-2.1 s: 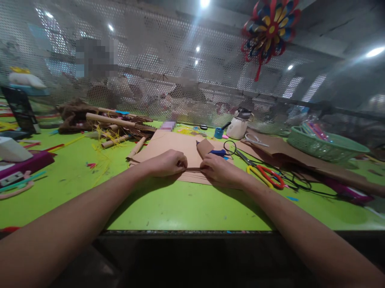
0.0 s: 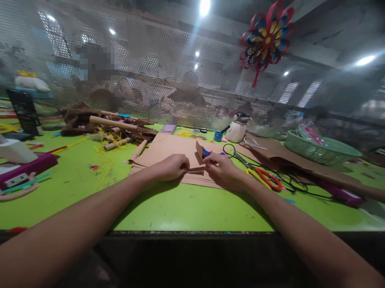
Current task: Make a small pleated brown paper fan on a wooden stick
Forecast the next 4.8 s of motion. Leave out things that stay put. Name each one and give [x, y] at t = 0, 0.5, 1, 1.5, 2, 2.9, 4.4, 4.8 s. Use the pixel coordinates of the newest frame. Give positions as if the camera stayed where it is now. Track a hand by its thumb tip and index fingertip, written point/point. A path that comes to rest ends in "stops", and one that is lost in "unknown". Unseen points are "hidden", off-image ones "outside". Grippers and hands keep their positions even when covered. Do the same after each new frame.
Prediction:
pleated brown paper strip: [196, 169] [199, 163] [198, 178] [199, 177] [201, 177] [194, 157] [175, 135] [176, 135]
scissors with yellow and red handles: [256, 172] [256, 172] [256, 172] [256, 172] [256, 172] [256, 172] [212, 170] [208, 171]
left hand: [186, 170]/[188, 171] [194, 168]/[195, 169] unknown
right hand: [208, 165]/[204, 166] [205, 164]/[201, 164] [204, 166]/[198, 161] [204, 162]/[201, 162] [206, 161]/[205, 164] [229, 143]/[229, 150] [205, 178]/[205, 164] [201, 179]/[202, 166]

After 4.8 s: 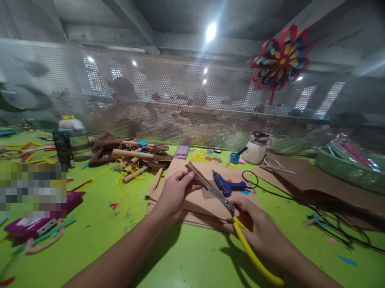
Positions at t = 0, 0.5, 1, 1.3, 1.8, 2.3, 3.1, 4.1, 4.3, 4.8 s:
pleated brown paper strip: [199, 174] [199, 174] [200, 174] [200, 175] [200, 176] [201, 177] [201, 176] [200, 177] [200, 177] [204, 181]
left hand: [198, 173]/[199, 176] [199, 174]/[201, 175] [199, 174]/[202, 176] [200, 174]/[202, 175] [200, 175]/[203, 175] [201, 175]/[203, 175] [202, 177]/[206, 178] [201, 178]/[202, 181] [201, 179]/[202, 181] [204, 183]/[206, 185]
right hand: [229, 227]/[228, 207] [229, 228]/[230, 211] [232, 228]/[231, 208] [232, 228]/[232, 209] stops

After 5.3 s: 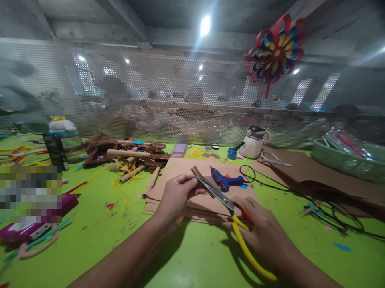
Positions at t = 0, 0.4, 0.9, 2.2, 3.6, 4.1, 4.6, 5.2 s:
pleated brown paper strip: [200, 178] [201, 179] [202, 182] [205, 185] [205, 186] [202, 188] [201, 192] [209, 200]
scissors with yellow and red handles: [235, 211] [235, 213] [235, 215] [233, 214] [228, 213] [241, 202] [283, 191] [312, 220]
left hand: [200, 180]/[203, 181] [200, 180]/[203, 180] [201, 180]/[201, 183] [205, 183]/[204, 185] [203, 184]/[202, 186] [200, 185]/[200, 186] [205, 188]/[207, 186] [216, 197]/[217, 200]
right hand: [232, 223]/[230, 205] [231, 223]/[229, 205] [232, 223]/[229, 207] [230, 222]/[227, 210] [224, 221]/[222, 210] [236, 206]/[238, 194] [282, 192]/[287, 186] [246, 194]/[241, 186]

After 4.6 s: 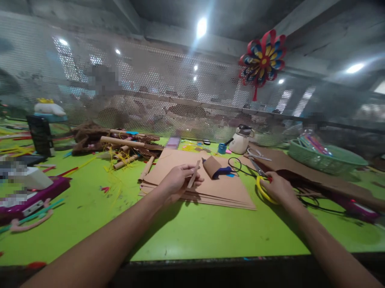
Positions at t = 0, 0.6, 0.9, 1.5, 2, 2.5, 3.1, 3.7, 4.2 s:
pleated brown paper strip: [194, 175] [200, 180] [203, 181] [210, 181] [209, 178] [206, 173] [202, 174] [212, 205] [219, 210]
scissors with yellow and red handles: [262, 178] [278, 188] stops
left hand: [197, 171]/[199, 169] [206, 177]/[207, 181] [209, 183]/[212, 188] [209, 184]/[205, 191] [208, 184]/[205, 188] [208, 180]/[211, 174] [204, 184]/[211, 175] [218, 193]/[219, 200] [222, 195]/[221, 196]
right hand: [261, 180]/[265, 175] [231, 175]/[228, 170] [207, 179]/[210, 184] [218, 177]/[218, 182] [221, 173]/[221, 178] [218, 175]/[219, 179] [217, 178]/[216, 181] [219, 190]/[216, 191] [221, 189]/[214, 187]

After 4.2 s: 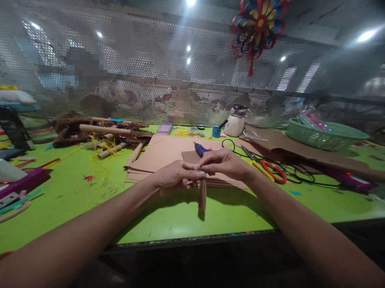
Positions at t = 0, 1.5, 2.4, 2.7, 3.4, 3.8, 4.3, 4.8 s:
pleated brown paper strip: [203, 192] [181, 155] [180, 149] stops
scissors with yellow and red handles: [262, 166] [266, 153] [215, 174] stops
left hand: [205, 176]/[206, 178] [177, 148]/[177, 153] [177, 144]/[177, 149] stops
right hand: [204, 171]/[198, 169] [264, 162]/[262, 148] [212, 183]/[212, 168] stops

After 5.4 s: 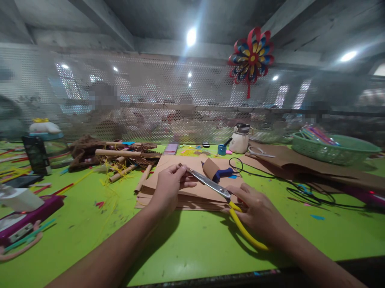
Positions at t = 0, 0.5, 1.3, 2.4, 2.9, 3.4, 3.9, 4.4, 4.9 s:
pleated brown paper strip: [191, 172] [191, 172] [193, 174] [193, 173] [193, 173] [194, 174] [194, 180] [195, 193] [200, 193]
scissors with yellow and red handles: [230, 198] [231, 199] [232, 198] [232, 200] [232, 200] [232, 200] [257, 178] [272, 181] [288, 189]
left hand: [190, 167]/[190, 172] [189, 167]/[190, 172] [190, 168]/[191, 172] [190, 167]/[192, 171] [190, 167]/[191, 171] [190, 167]/[192, 172] [190, 170]/[191, 173] [201, 178]/[200, 174] [209, 188]/[209, 175]
right hand: [230, 208]/[224, 191] [231, 208]/[224, 191] [238, 206]/[227, 193] [236, 207]/[226, 193] [239, 207]/[227, 193] [238, 206]/[226, 192] [254, 183]/[254, 170] [270, 182]/[272, 175] [233, 180]/[230, 180]

